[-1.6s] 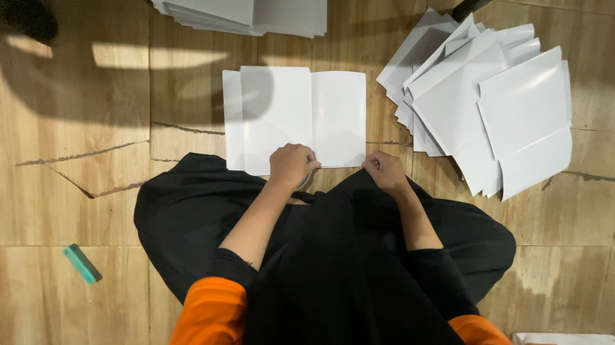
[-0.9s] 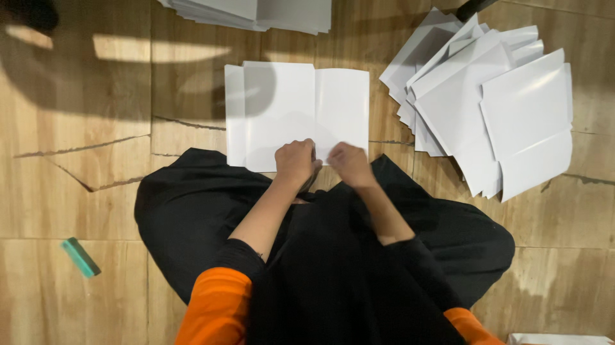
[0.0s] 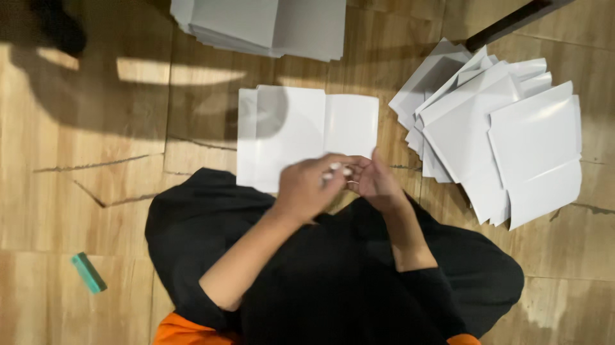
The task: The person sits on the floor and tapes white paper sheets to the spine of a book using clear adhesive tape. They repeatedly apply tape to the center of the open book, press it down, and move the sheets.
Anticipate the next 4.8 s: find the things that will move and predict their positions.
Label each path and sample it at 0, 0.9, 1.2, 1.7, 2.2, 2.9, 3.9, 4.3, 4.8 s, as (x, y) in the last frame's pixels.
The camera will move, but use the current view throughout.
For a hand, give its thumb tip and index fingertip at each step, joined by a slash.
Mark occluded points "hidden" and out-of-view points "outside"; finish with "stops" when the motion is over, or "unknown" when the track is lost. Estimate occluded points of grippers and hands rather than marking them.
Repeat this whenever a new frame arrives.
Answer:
roll of white tape: (333, 173) (321, 117) (318, 122) (311, 94) (317, 135) (310, 176) (315, 168) (340, 179) (324, 184)
white creased paper sheet: (316, 137) (316, 137) (316, 137) (316, 137) (316, 137) (319, 139) (517, 152) stops
left hand: (343, 174)/(349, 165) (329, 102)/(326, 103) (326, 103)/(323, 102) (318, 95)/(313, 88) (340, 146)/(340, 145) (323, 168)/(329, 162) (330, 166)/(328, 165) (352, 170)/(353, 167) (332, 178)/(331, 178)
right hand: (370, 147)/(341, 159) (377, 106)/(385, 98) (375, 106)/(389, 107) (329, 101)/(333, 101) (338, 103)/(346, 103) (375, 149)/(390, 145) (385, 168)/(385, 169) (382, 171)/(361, 184) (374, 180)/(375, 182)

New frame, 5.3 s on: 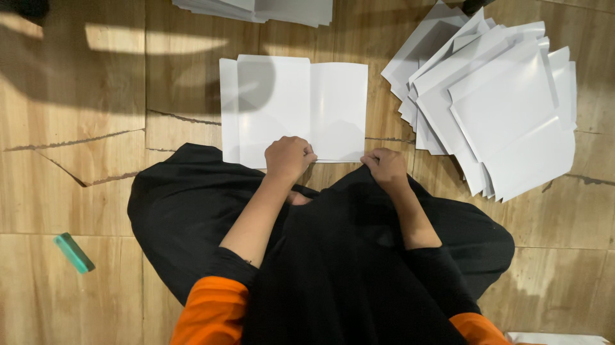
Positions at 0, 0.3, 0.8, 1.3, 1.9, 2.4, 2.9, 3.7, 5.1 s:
roll of white tape: (307, 168) (304, 173) (305, 176) (275, 179) (312, 108) (307, 73) (296, 74) (276, 76) (285, 110)
white creased paper sheet: (303, 111) (303, 111) (303, 111) (303, 111) (303, 111) (303, 111) (303, 111) (303, 111) (340, 100)
left hand: (309, 156)/(310, 160) (307, 157)/(308, 161) (303, 156)/(299, 150) (318, 188)/(326, 183) (325, 104)/(330, 94) (307, 65)/(308, 68) (302, 67)/(306, 71) (304, 83)/(311, 79) (257, 91)/(264, 77)
right hand: (362, 157)/(365, 158) (361, 158)/(367, 159) (315, 156)/(316, 153) (315, 154)/(313, 152) (357, 113)/(354, 114) (364, 72)/(363, 73) (360, 69)/(368, 74) (313, 69)/(319, 71) (401, 118)/(420, 112)

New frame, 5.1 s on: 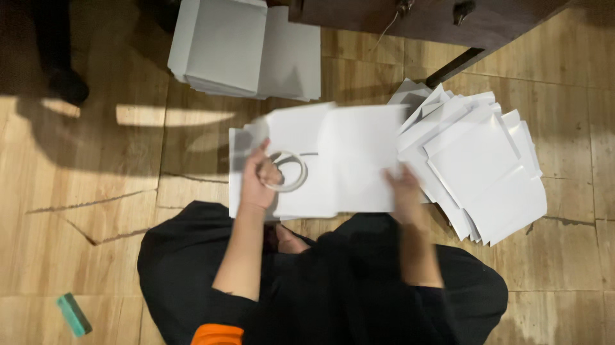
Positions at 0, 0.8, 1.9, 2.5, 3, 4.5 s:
roll of white tape: (285, 172) (315, 201) (302, 227) (305, 223) (279, 224) (301, 156)
white creased paper sheet: (332, 160) (501, 173) stops
left hand: (261, 156)/(268, 146) (320, 185)/(322, 180) (308, 212)/(307, 213) (306, 211)/(305, 210) (317, 228)/(317, 225) (311, 157)/(309, 155)
right hand: (386, 174)/(402, 168) (361, 195)/(358, 196) (360, 208)/(375, 207) (330, 196)/(326, 196) (311, 206)/(313, 204) (358, 153)/(356, 155)

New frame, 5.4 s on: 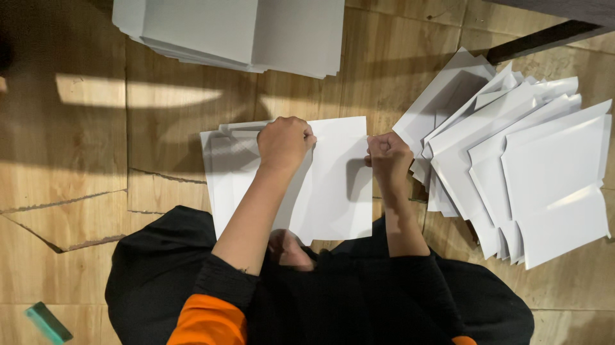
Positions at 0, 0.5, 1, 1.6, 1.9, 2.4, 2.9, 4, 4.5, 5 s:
roll of white tape: hidden hidden (289, 138) (281, 217) (278, 243) (266, 275) (310, 258) (298, 243) (302, 241) (301, 259)
white creased paper sheet: (304, 188) (304, 188) (304, 188) (304, 188) (302, 193) (497, 154) (538, 177) stops
left hand: (305, 139)/(309, 142) (308, 141)/(308, 140) (300, 141)/(292, 133) (302, 224)/(313, 220) (289, 232)/(297, 226) (285, 264)/(294, 255) (331, 248)/(338, 245) (303, 231)/(302, 228) (306, 229)/(301, 226) (304, 250)/(305, 243)
right hand: (372, 140)/(370, 144) (380, 138)/(395, 146) (321, 139)/(319, 137) (342, 170)/(369, 159) (353, 206)/(378, 193) (550, 224)/(573, 230) (373, 217)/(359, 219) (362, 210)/(369, 209) (325, 214)/(330, 212) (313, 214)/(317, 211)

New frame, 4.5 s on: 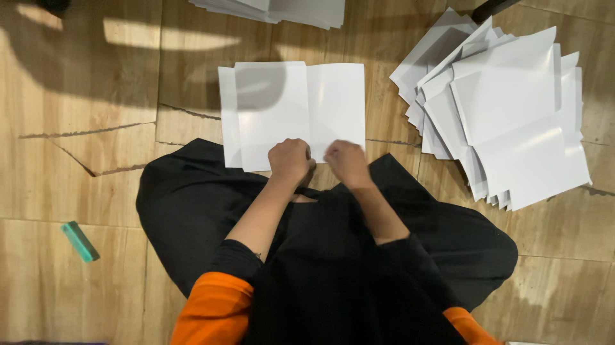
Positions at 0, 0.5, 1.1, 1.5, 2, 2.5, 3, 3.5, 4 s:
roll of white tape: (307, 174) (307, 172) (306, 166) (307, 119) hidden hidden hidden hidden (280, 99)
left hand: (312, 163)/(306, 161) (310, 168)/(310, 165) (322, 162)/(332, 159) (318, 116)/(322, 108) (309, 66)/(309, 67) (304, 70)/(305, 71) (307, 70)/(303, 71) (297, 72)/(300, 56) (302, 109)/(310, 98)
right hand: (328, 158)/(333, 156) (317, 158)/(321, 156) (333, 141)/(323, 144) (354, 114)/(354, 119) (362, 71)/(360, 72) (362, 73)/(359, 73) (349, 69)/(364, 65) (311, 69)/(316, 71) (324, 75)/(332, 72)

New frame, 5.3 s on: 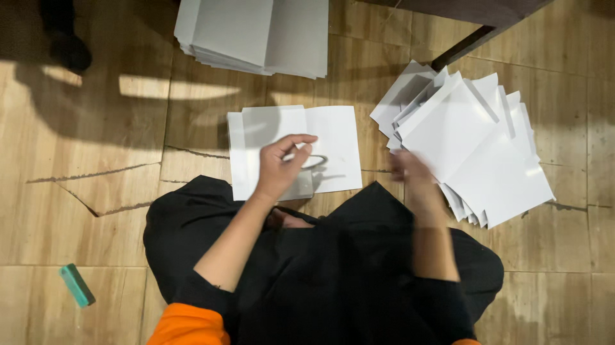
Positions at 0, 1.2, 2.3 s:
roll of white tape: (303, 160) (307, 200) (308, 193)
left hand: (313, 145)/(316, 135) (309, 190)/(308, 194) (310, 187)/(306, 185)
right hand: (401, 169)/(403, 155) (359, 186)/(362, 185) (319, 190)/(323, 189)

